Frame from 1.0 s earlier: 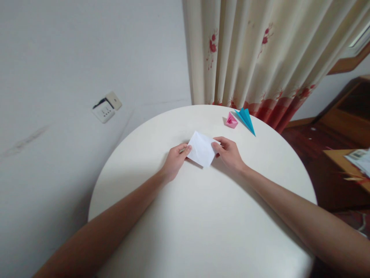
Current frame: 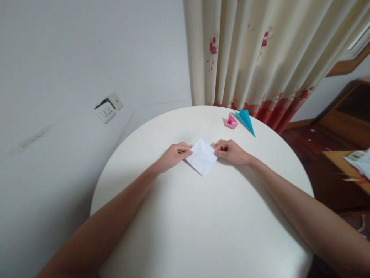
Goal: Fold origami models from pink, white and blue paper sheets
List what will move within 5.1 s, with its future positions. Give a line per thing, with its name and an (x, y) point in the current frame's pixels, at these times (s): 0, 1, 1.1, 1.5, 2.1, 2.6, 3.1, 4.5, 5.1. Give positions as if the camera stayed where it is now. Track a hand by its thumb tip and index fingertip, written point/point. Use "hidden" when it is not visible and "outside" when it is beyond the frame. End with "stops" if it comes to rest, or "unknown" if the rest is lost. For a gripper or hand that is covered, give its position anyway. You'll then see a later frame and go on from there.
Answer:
white origami paper: (202, 157) (203, 158) (203, 159) (203, 164) (206, 166) stops
left hand: (193, 153)/(192, 157) (196, 157)/(203, 162) (198, 160)/(204, 163) (203, 170)/(205, 155) (204, 174)/(208, 159) (204, 174)/(208, 158) (202, 165)/(206, 156) stops
right hand: (214, 153)/(217, 156) (210, 154)/(206, 158) (208, 156)/(205, 160) (206, 167)/(204, 157) (205, 177)/(207, 165) (213, 191)/(206, 167) (207, 173)/(205, 163) (206, 160)/(209, 157) (209, 178)/(207, 156)

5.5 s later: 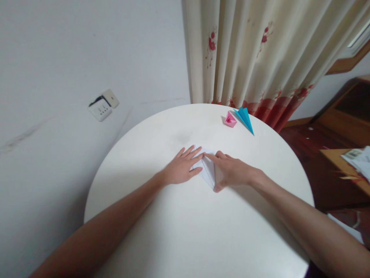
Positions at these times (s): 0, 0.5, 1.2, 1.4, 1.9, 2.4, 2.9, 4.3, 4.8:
white origami paper: (207, 168) (205, 166) (202, 154) (202, 151) (200, 161) (197, 159) (198, 160) (186, 167) (188, 176)
left hand: (201, 169)/(205, 155) (204, 174)/(202, 146) (200, 158)/(196, 149) (198, 155)/(195, 153) (189, 155)/(192, 155) (181, 154)/(193, 150) (196, 165)/(201, 151) (182, 148)/(185, 140) (181, 155)/(181, 153)
right hand: (214, 186)/(205, 154) (208, 169)/(213, 155) (208, 155)/(212, 153) (207, 152)/(209, 152) (212, 152)/(206, 152) (218, 156)/(205, 153) (201, 165)/(201, 151) (195, 182)/(186, 167) (202, 188)/(187, 176)

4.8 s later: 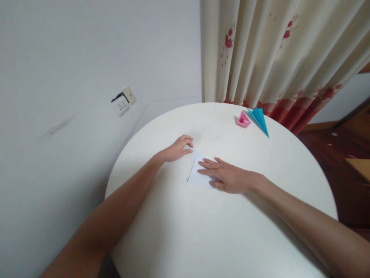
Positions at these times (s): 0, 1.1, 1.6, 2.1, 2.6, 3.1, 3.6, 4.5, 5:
white origami paper: (198, 171) hidden (204, 161) (205, 158) (208, 158) (209, 159) (209, 158) (204, 159) (203, 165)
left hand: (192, 151)/(193, 149) (170, 157)/(190, 149) (203, 157)/(208, 148) (200, 171)/(195, 147) (200, 168)/(207, 154) (201, 171)/(208, 152) (201, 170)/(208, 152) (202, 145)/(203, 149) (209, 152)/(207, 138)

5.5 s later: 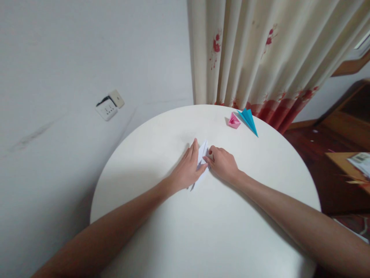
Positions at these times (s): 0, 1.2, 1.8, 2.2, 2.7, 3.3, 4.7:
left hand: (206, 164)/(197, 139) (196, 167)/(185, 170) (195, 169)/(187, 169) (192, 170)/(187, 166) (188, 169)/(188, 165) (186, 165)/(180, 166) (205, 172)/(206, 154)
right hand: (206, 157)/(210, 155) (209, 159)/(205, 149) (213, 160)/(209, 145) (211, 160)/(207, 146) (210, 160)/(206, 146) unknown

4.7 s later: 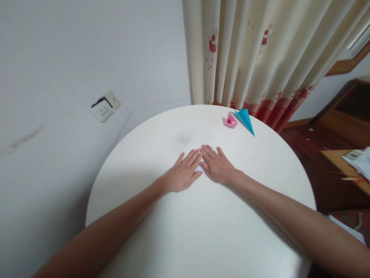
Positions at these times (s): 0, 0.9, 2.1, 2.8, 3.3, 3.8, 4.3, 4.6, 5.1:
white origami paper: (200, 164) (198, 160) hidden (206, 161) (206, 161) (201, 147) (200, 155) (200, 157) (199, 160)
left hand: (202, 173)/(203, 155) (198, 167)/(200, 151) unknown

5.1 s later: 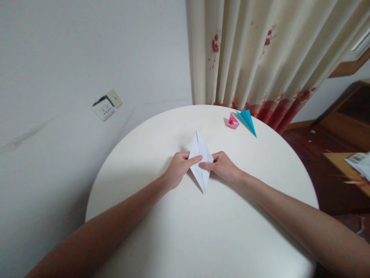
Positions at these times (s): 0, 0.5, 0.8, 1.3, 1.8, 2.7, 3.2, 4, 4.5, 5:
white origami paper: (201, 161) (197, 171) (204, 154) (201, 155) (196, 154) (200, 156) (198, 155) (194, 153) (195, 157) (193, 163)
left hand: (203, 158)/(204, 159) (182, 136)/(186, 138) (204, 157)/(205, 160) (202, 157)/(204, 159) (199, 154)/(200, 156) (199, 154)/(201, 160) (201, 156)/(201, 156) (199, 154)/(199, 154) (201, 156)/(201, 157) (198, 154)/(198, 157)
right hand: (199, 165)/(200, 168) (197, 178)/(199, 178) (201, 158)/(201, 160) (203, 154)/(207, 163) (209, 147)/(205, 157) (202, 153)/(209, 162) (203, 153)/(207, 161) (204, 154)/(200, 159) (203, 156)/(201, 162) (199, 164)/(206, 172)

